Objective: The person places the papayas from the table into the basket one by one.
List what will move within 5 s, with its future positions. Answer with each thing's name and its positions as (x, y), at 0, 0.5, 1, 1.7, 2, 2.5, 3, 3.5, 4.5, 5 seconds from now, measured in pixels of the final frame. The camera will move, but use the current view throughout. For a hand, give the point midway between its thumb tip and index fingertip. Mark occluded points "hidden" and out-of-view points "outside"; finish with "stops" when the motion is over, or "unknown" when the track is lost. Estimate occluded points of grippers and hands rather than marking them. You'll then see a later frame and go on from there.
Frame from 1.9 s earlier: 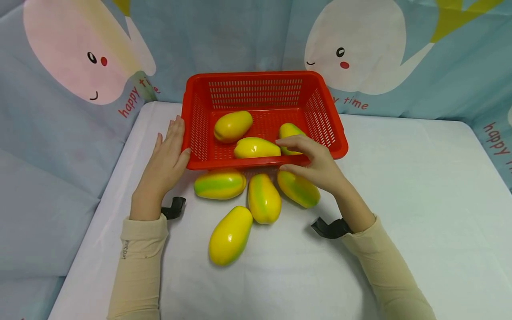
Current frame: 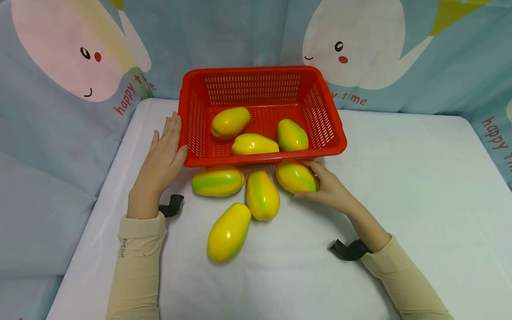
yellow-green papaya: (296, 179) (295, 179) (296, 180) (297, 181) (297, 181) (296, 176) (291, 157) (289, 137) (275, 119) (265, 110)
right hand: (291, 178) (290, 179) (291, 178) (292, 181) (292, 181) (291, 176) (287, 157) (288, 135) (270, 115) (259, 108)

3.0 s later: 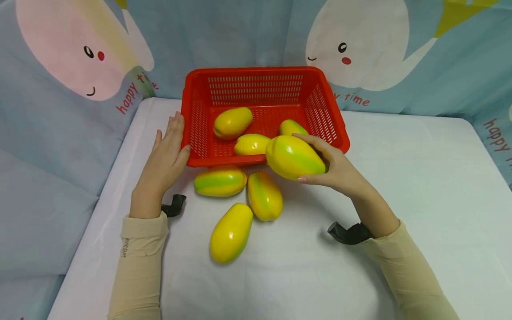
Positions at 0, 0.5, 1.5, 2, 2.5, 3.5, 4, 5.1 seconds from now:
yellow-green papaya: (295, 157) (293, 138) (278, 119) (269, 111) (267, 119) (268, 120) (269, 122) (272, 123)
right hand: (291, 158) (291, 136) (273, 116) (262, 108) (261, 116) (262, 117) (264, 118) (270, 114)

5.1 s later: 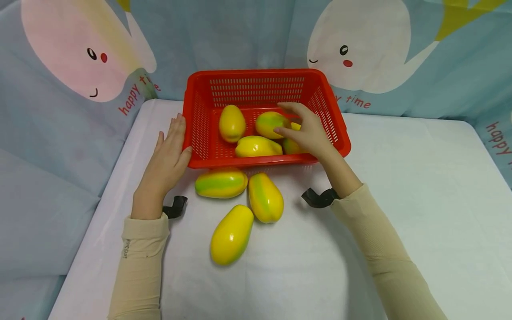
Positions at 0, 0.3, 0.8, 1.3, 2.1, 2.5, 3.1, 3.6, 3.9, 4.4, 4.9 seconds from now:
right hand: (271, 115) (279, 124) (286, 152) (289, 173) (269, 197) (265, 202) (262, 201) (261, 201) (261, 201) (262, 200) (266, 198)

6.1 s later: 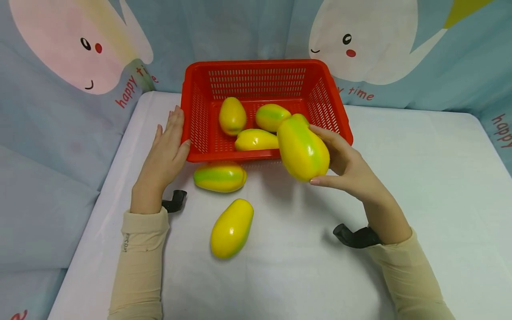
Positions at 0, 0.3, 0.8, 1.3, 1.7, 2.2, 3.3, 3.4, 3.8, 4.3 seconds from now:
yellow-green papaya: (302, 148) (305, 135) (310, 122) (315, 117) (315, 118) (308, 121) (313, 119) (314, 118) (322, 122) (324, 123)
right hand: (305, 155) (307, 138) (309, 122) (312, 120) (312, 118) (308, 123) (315, 117) (316, 116) (322, 114) (304, 127)

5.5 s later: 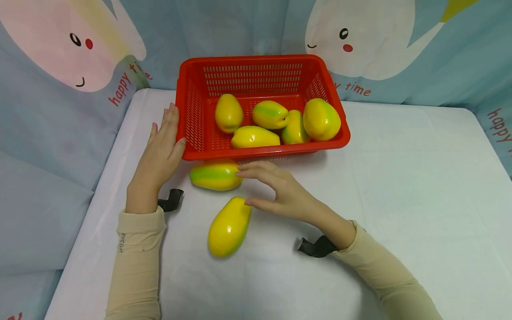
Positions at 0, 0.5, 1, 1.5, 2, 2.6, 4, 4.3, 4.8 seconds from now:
yellow-green papaya: (230, 227) (230, 227) (228, 229) (228, 240) (230, 245) (231, 238) (236, 162) (231, 140) (223, 132)
right hand: (237, 191) (226, 207) (224, 215) (224, 236) (224, 243) (225, 235) (235, 163) (231, 137) (219, 126)

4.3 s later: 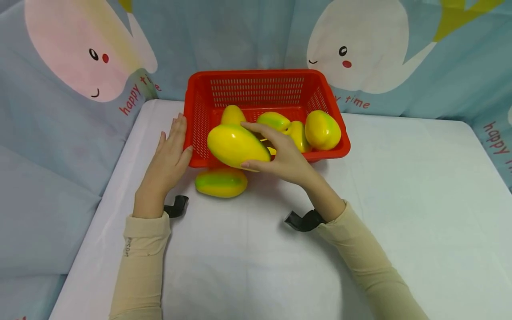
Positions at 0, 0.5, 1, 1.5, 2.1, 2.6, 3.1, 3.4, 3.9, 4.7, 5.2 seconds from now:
yellow-green papaya: (238, 147) (229, 140) (223, 146) stops
yellow-green papaya: (222, 183) (222, 183) (222, 183) (222, 183) (222, 183) (222, 183) (222, 183) (222, 183) (222, 183) (219, 185) (229, 196)
right hand: (236, 145) (225, 134) (224, 142) (226, 143) (233, 153) (241, 169) (243, 187) (243, 186) (237, 182) (224, 183) (233, 196)

